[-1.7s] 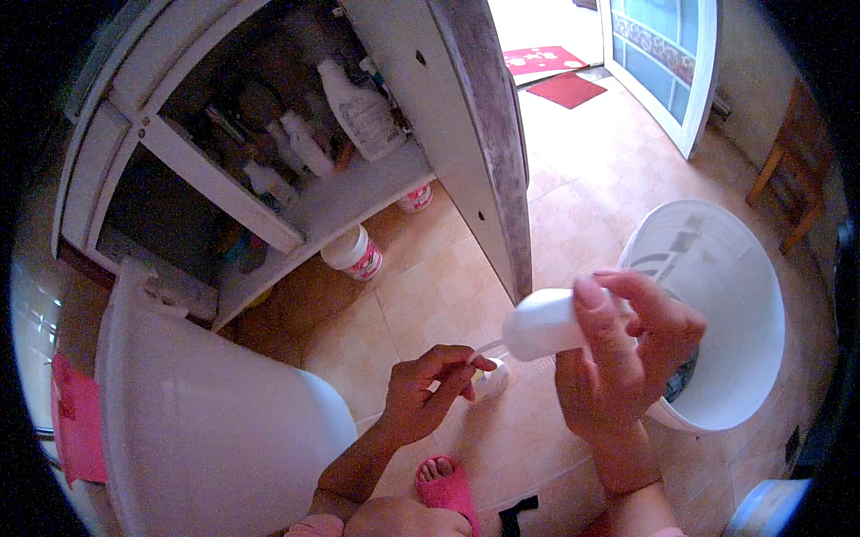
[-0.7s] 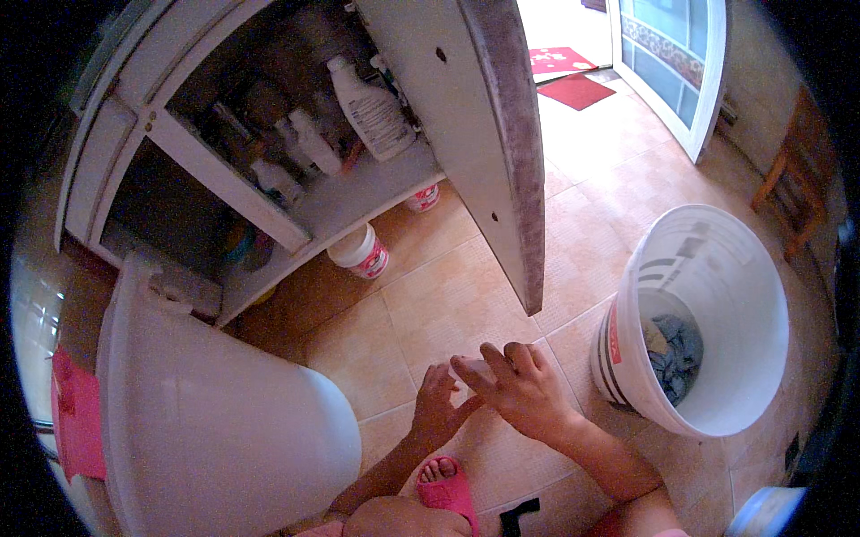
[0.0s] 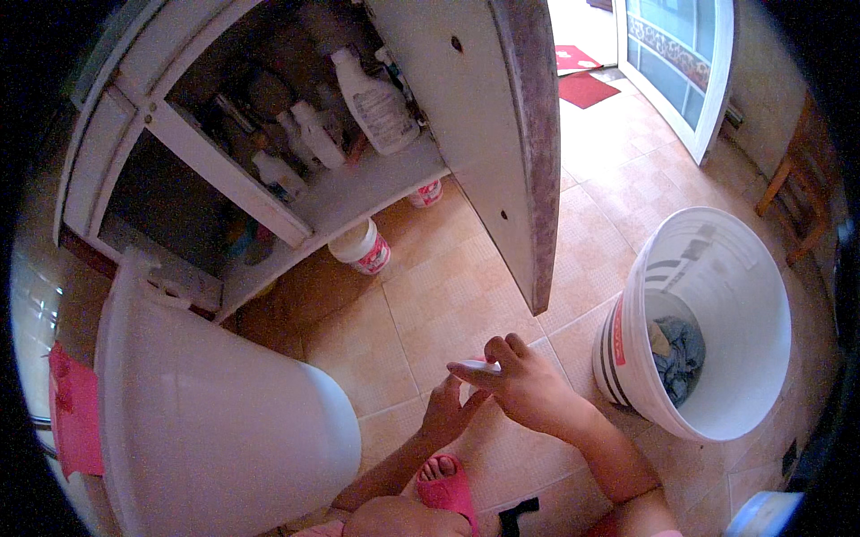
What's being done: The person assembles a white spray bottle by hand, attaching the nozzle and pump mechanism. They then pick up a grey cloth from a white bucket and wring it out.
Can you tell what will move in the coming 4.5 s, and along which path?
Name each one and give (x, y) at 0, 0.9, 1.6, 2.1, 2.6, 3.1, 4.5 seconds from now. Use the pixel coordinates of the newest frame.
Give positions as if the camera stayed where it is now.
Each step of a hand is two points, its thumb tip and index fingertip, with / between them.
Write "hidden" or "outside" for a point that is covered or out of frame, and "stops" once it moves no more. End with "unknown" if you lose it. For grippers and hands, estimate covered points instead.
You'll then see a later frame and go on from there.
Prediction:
white trigger spray nozzle: (478, 367) (483, 385) (474, 377) (472, 381) (475, 382) (479, 380) (484, 389)
left hand: (489, 391)/(475, 362) (505, 388)/(501, 362) (501, 388)/(503, 366) (496, 390)/(497, 368) (494, 391)/(492, 370) (497, 391)/(495, 366) (504, 392)/(500, 372)
right hand: (492, 388)/(457, 363) (499, 389)/(479, 361) (482, 394)/(481, 355) (483, 391)/(479, 364) (483, 386)/(483, 363) stops

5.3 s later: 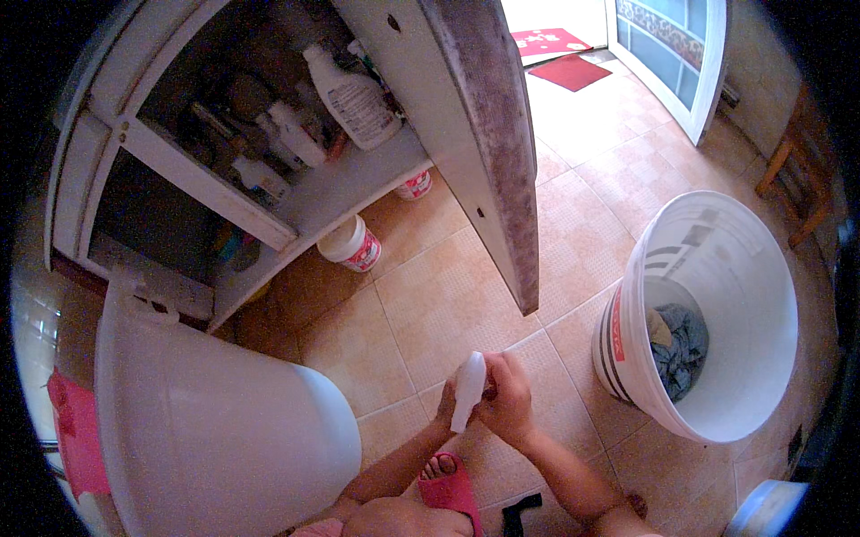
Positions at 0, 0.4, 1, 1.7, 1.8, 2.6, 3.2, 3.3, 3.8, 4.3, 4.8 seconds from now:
white trigger spray nozzle: (469, 388) (463, 383) (469, 385) (448, 390) (454, 387) (528, 333) (552, 347) (557, 357) (580, 339) (588, 328) (581, 328)
white spray bottle body: hidden (481, 371) (489, 375) (476, 384) (481, 383) (509, 427) (507, 412) (511, 419) stops
left hand: (487, 392)/(482, 375) (486, 396)/(459, 368) (477, 388)/(464, 362) (480, 386)/(469, 363) (481, 388)/(474, 365) (527, 460)/(508, 408) (524, 445)/(493, 400) (520, 456)/(497, 406) (525, 449)/(496, 402) (528, 454)/(500, 408) (529, 445)/(498, 404)
right hand: (474, 387)/(482, 358) (502, 382)/(500, 358) (507, 374)/(509, 371) (468, 387)/(469, 359) (468, 387)/(470, 358) (520, 377)/(515, 343) (510, 388)/(514, 351) (519, 402)/(513, 361) (556, 375)/(543, 318) (553, 377)/(551, 331) (549, 369)/(552, 326)

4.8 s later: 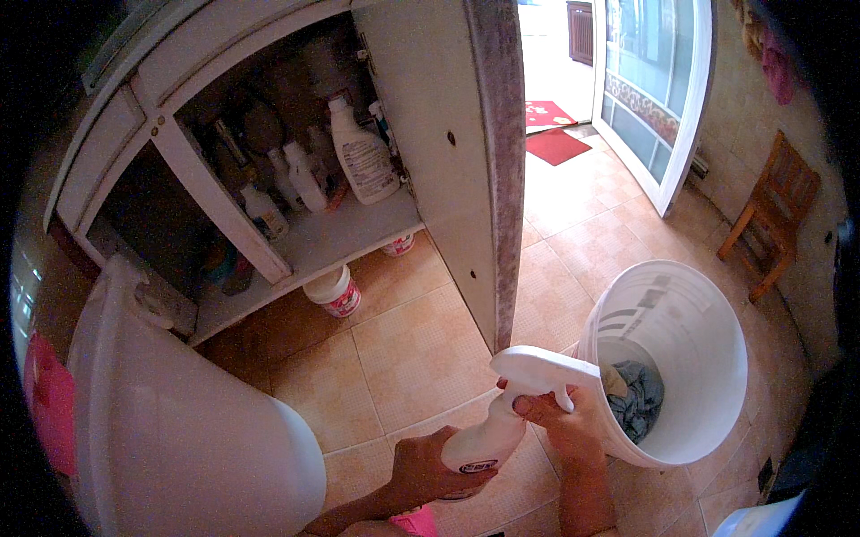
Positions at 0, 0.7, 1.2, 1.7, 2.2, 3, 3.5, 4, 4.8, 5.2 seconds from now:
white trigger spray nozzle: (540, 371) (542, 383) (534, 376) (534, 378) (526, 387) (535, 386) (532, 385) (517, 393) stops
right hand: (513, 404)/(515, 370) (492, 398)/(530, 373) (502, 416)/(512, 375) (501, 428)/(512, 394) (492, 427)/(510, 381) (507, 420)/(512, 379) (511, 424)/(505, 385) (509, 432)/(503, 397) (489, 426)/(497, 383) (502, 437)/(503, 391)

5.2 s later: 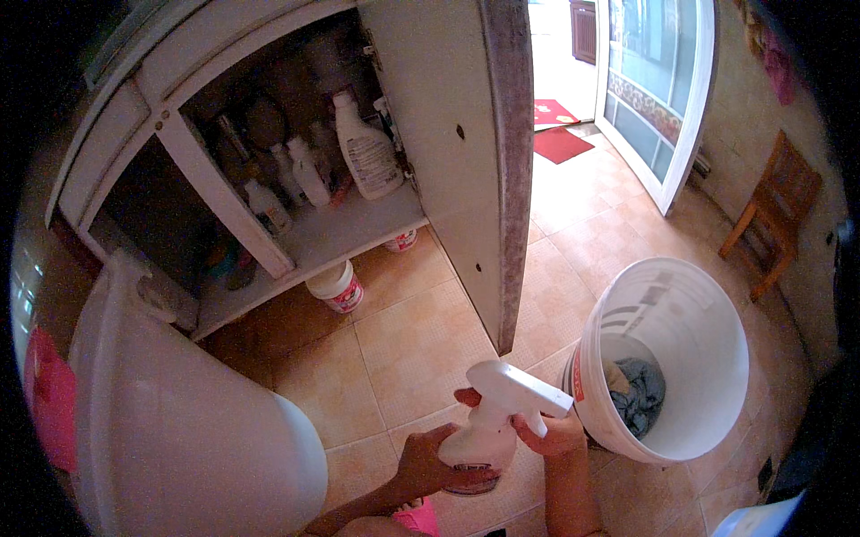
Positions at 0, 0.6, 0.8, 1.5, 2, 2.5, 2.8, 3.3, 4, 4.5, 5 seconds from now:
white trigger spray nozzle: (515, 391) (517, 397) (500, 388) (478, 402) (488, 400) (475, 431) (485, 425) (475, 384) (520, 398) (515, 403) (506, 413)
white spray bottle body: (476, 454) (478, 461) (465, 445) (468, 462) (471, 465) (472, 474) (470, 465) (457, 449) (473, 442) (471, 460) (473, 477)
left hand: (490, 473)/(466, 438) (491, 478)/(472, 442) (484, 464)/(456, 435) (481, 475)/(464, 437) (485, 474)/(472, 431) (473, 482)/(468, 427) (482, 480)/(471, 446) (470, 468)/(457, 434) (480, 464)/(459, 437) (481, 480)/(464, 449) (482, 493)/(471, 458)
right hand: (504, 431)/(505, 386) (501, 429)/(485, 393) (472, 413)/(480, 370) (480, 427)/(465, 390) (466, 422)/(456, 400) (453, 460)/(438, 426) (464, 447)/(453, 410) (485, 441)/(498, 358) (494, 408)/(526, 389) (481, 437)/(474, 400) (485, 450)/(462, 407)

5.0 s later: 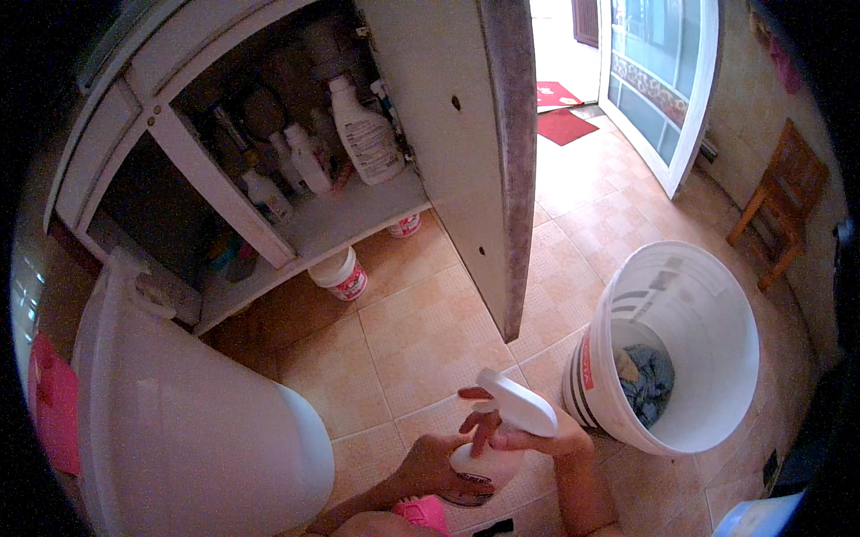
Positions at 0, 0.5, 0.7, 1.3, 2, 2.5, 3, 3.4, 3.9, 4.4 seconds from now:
white trigger spray nozzle: (517, 404) (512, 401) (501, 426) (456, 434) (435, 422) (442, 475) (489, 495) (494, 489) (507, 468) (527, 414)
white spray bottle body: (482, 469) (479, 468) (479, 465) (435, 452) (426, 440) (479, 462) (517, 464) (511, 457) (525, 449) (513, 423)
small white bottle cap: hidden hidden hidden hidden outside outside outside (523, 535) (576, 455) (561, 439)
left hand: (492, 486)/(481, 448) (487, 485)/(486, 448) (490, 481)/(492, 450) (470, 460)/(453, 439) (458, 441)/(440, 420) (479, 473)/(477, 441) (520, 475)/(525, 447) (512, 466)/(515, 441) (524, 465)/(529, 433) (538, 439)/(528, 384)
right hand: (495, 443)/(472, 397) (489, 441)/(470, 413) (480, 454)/(467, 433) (443, 447)/(444, 429) (487, 421)/(484, 414) (506, 467)/(505, 463) outside outside (542, 472)/(557, 453) (532, 445)/(551, 435)

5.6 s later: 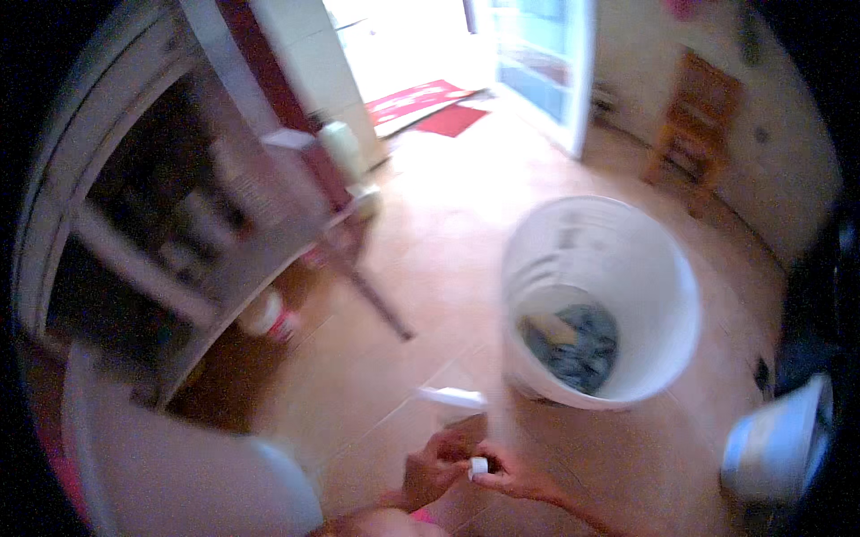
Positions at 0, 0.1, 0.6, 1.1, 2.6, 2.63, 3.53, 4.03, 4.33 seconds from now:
small white bottle cap: (478, 466) (515, 481) (751, 515) hidden hidden hidden hidden hidden hidden
left hand: (470, 458)/(455, 434) (468, 468)/(462, 452) (585, 470)/(607, 449) (600, 479)/(599, 469) (599, 436)/(596, 429) (600, 437)/(597, 429) (738, 451)/(742, 456) (733, 511)/(736, 515) unknown
right hand: (476, 475)/(473, 458) (502, 486)/(493, 477) (724, 495)/(719, 481) outside (687, 475)/(685, 470) (682, 481)/(681, 477) outside unknown

